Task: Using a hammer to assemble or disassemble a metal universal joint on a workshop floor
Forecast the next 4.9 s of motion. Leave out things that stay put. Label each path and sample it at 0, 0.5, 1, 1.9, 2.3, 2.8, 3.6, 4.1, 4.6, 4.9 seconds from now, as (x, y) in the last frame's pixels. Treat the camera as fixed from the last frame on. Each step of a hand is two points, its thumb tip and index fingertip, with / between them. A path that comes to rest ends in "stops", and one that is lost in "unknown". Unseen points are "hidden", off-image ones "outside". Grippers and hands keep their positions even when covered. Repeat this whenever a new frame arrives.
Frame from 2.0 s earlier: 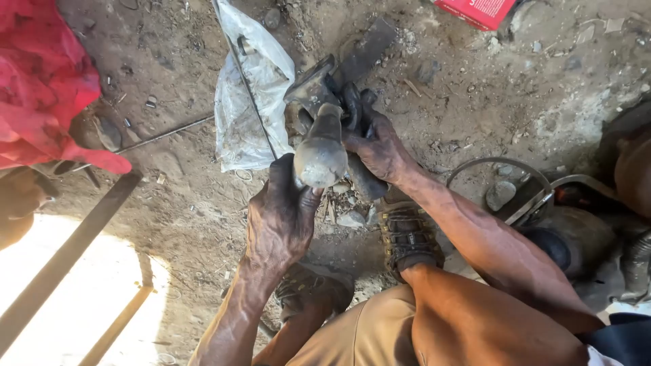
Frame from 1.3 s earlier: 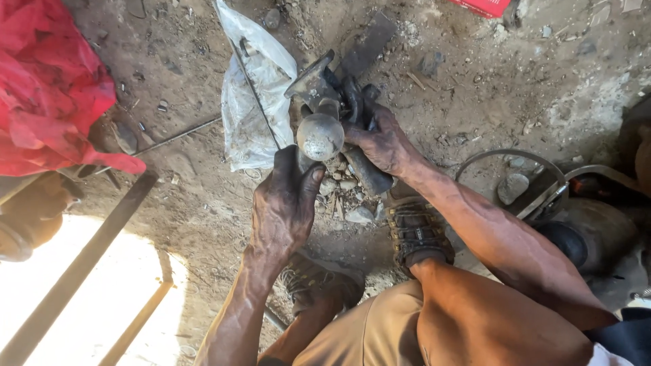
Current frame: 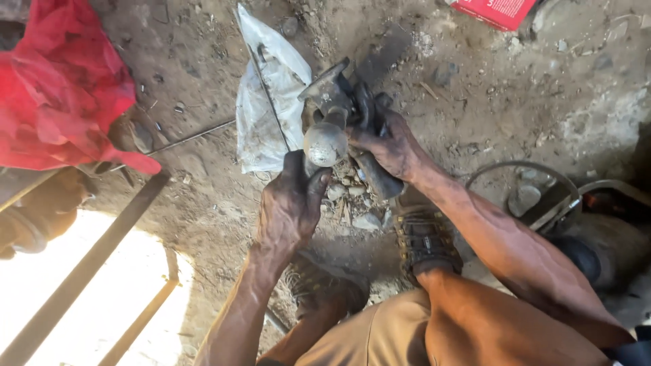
ball-peen hammer: (323, 146) (322, 147) (318, 147) (316, 146) (234, 105) (194, 137) stops
metal flange yoke: (328, 85) (331, 89) (330, 88) (332, 89) (330, 91) (305, 105) (312, 153) (328, 156) (331, 146) (279, 130)
slip yoke with universal joint cross: (370, 142) (371, 143) (370, 143) (370, 141) (372, 134) (354, 114) (343, 185) (360, 192) (361, 218) (354, 243)
left hand: (327, 173)/(310, 164) (330, 168)/(312, 162) (322, 173)/(309, 174) (334, 169)/(315, 167) (245, 118)/(246, 130) (315, 119)/(304, 89) (312, 175)/(323, 131) (312, 180)/(308, 178) (332, 168)/(312, 161) (288, 153)/(267, 133)
right hand: (334, 137)/(345, 133) (333, 139)/(347, 133) (331, 135)/(346, 130) (332, 142)/(344, 122) (338, 133)/(354, 112) (340, 144)/(346, 103) (340, 200)/(347, 136) (363, 220)/(349, 141) (369, 258)/(373, 128) (330, 258)/(319, 141)

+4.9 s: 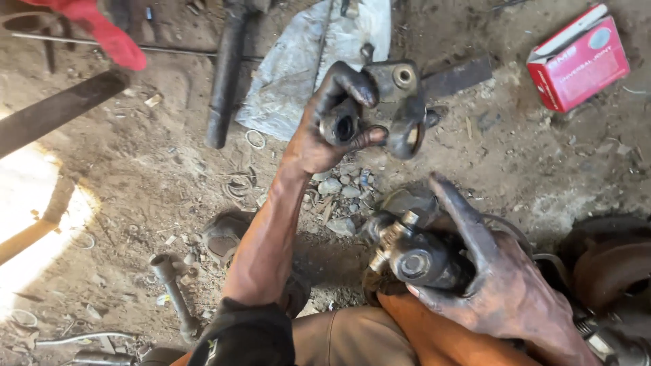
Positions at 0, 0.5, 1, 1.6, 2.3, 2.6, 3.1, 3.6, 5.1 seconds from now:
metal flange yoke: (384, 104) (396, 132) (523, 173) hidden outside (601, 31) (506, 44) (466, 128) (421, 183)
slip yoke with universal joint cross: (422, 259) (406, 259) (411, 252) (431, 246) (459, 241) (492, 229) (508, 209) (491, 231) (459, 235)
left hand: (381, 134)/(367, 100) (376, 157)/(386, 122) (467, 211)/(517, 145) unknown
right hand: (371, 265)/(423, 136) (385, 289)/(407, 199) (408, 280)/(413, 209) (416, 276)/(433, 204) (434, 276)/(475, 203) (461, 268)/(512, 194) (478, 255)/(538, 181) (471, 279)/(561, 147) (443, 261)/(492, 200)

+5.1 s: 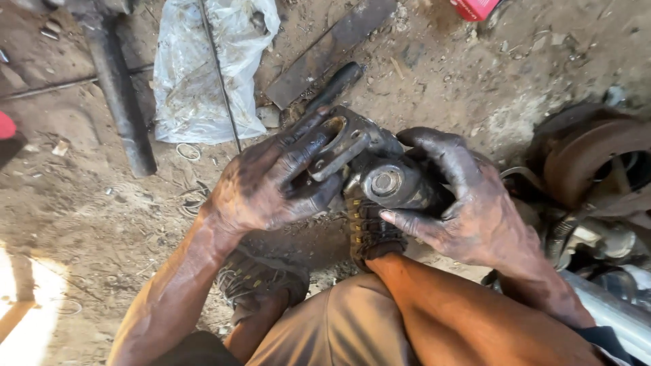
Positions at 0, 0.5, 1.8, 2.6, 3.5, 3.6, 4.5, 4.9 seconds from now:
metal flange yoke: (344, 142) (348, 123) (331, 131) (327, 24) outside (333, 2) (345, 5) (346, 36)
slip yoke with universal joint cross: (395, 184) (390, 170) (381, 143) (376, 78) (372, 31) (373, 33) (368, 47) (373, 63)
left hand: (322, 179)/(309, 131) (338, 161)/(321, 119) (336, 171)/(321, 90) (344, 48)/outside (339, 54)/outside (341, 58)/outside (363, 67)/outside (352, 83)/(319, 12)
right hand: (388, 216)/(414, 136) (381, 210)/(412, 128) (375, 183)/(366, 118) (358, 49)/(341, 20) (340, 65)/outside (340, 61)/outside (353, 69)/(362, 22) (344, 78)/(372, 26)

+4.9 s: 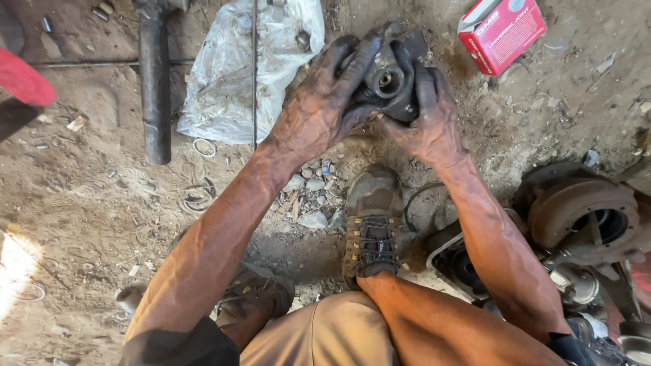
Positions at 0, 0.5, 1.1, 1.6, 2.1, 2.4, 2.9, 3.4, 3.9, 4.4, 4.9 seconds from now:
ball-peen hammer: (154, 59) (154, 59) (153, 30) (201, 71) (365, 90) (377, 90) (373, 94) (379, 88) (380, 89) (376, 88) (366, 80)
metal flange yoke: (387, 69) (389, 66) (379, 62) (383, 61) (404, 58) (409, 58) (406, 74) (401, 70) (405, 68) (398, 75) (399, 78)
slip yoke with universal joint cross: (405, 97) (411, 105) (408, 106) (411, 113) (418, 117) (419, 119) (413, 102) stops
left hand: (382, 111)/(371, 45) (383, 117)/(384, 44) (183, 72)/(118, 36) (230, 117)/(239, 127) (363, 134)/(348, 116) (378, 143)/(355, 117) (373, 133)/(359, 98) (382, 133)/(367, 86) (384, 132)/(367, 84) (376, 131)/(359, 100) (366, 122)/(349, 118)
right hand: (375, 105)/(411, 66) (418, 93)/(385, 59) (409, 92)/(402, 104) (412, 96)/(394, 104) (414, 91)/(393, 97) (417, 93)/(388, 90) (372, 117)/(430, 38) (379, 109)/(402, 77) (376, 111)/(403, 73) (375, 113)/(403, 68) (378, 115)/(401, 66)

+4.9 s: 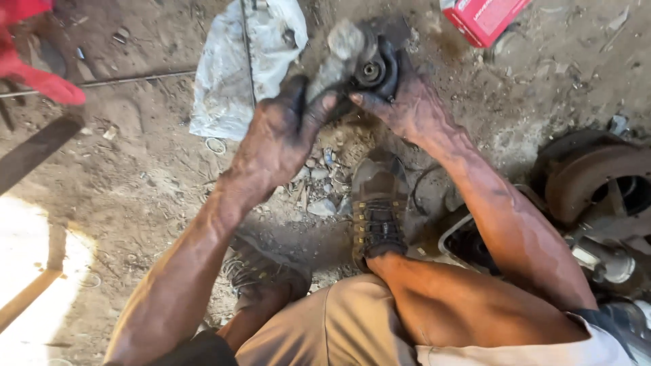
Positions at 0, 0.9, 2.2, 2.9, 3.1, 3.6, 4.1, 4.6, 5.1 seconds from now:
ball-peen hammer: (336, 66) (342, 68) (148, 115) stops
metal flange yoke: (371, 61) (375, 60) (368, 57) (375, 59) (375, 54) (365, 57) (352, 89) (334, 114) (316, 118)
slip yoke with universal joint cross: (388, 79) (388, 82) (390, 86) (392, 90) (393, 89) (391, 109) (386, 119) (376, 135) (400, 135)
left hand: (327, 102)/(321, 103) (337, 103)/(329, 69) (282, 86)/(275, 60) (352, 86)/(387, 50) (345, 72)/(385, 47) (362, 86)/(375, 55) (343, 134)/(347, 56) (347, 154)/(326, 78) (299, 150)/(287, 134)
right hand: (352, 98)/(376, 50) (353, 100)/(382, 51) (356, 91)/(381, 62) (358, 94)/(401, 39) (369, 102)/(399, 48) (389, 110)/(387, 48) (388, 134)/(380, 62) (380, 177)/(344, 101) (402, 179)/(371, 98)

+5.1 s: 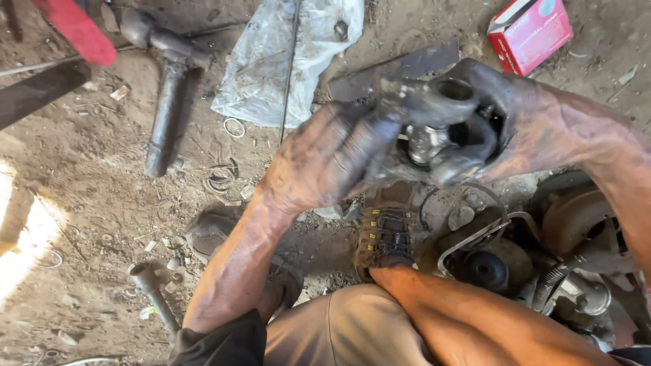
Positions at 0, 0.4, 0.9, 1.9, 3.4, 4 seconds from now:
metal flange yoke: (412, 107) (386, 103) (407, 67) (407, 57) (418, 66) (397, 68)
slip yoke with universal joint cross: (466, 142) (445, 116) (448, 117) (440, 102) (445, 114) (441, 113)
left hand: (373, 139)/(385, 117) (415, 145)/(385, 56) (432, 67)/(407, 38) (434, 73)/(405, 43) (420, 93)/(435, 59) (247, 41)/(235, 29)
right hand: (459, 187)/(441, 101) (421, 175)/(403, 115) (438, 93)/(417, 111) (427, 93)/(423, 90) (435, 91)/(423, 108) (431, 90)/(422, 108)

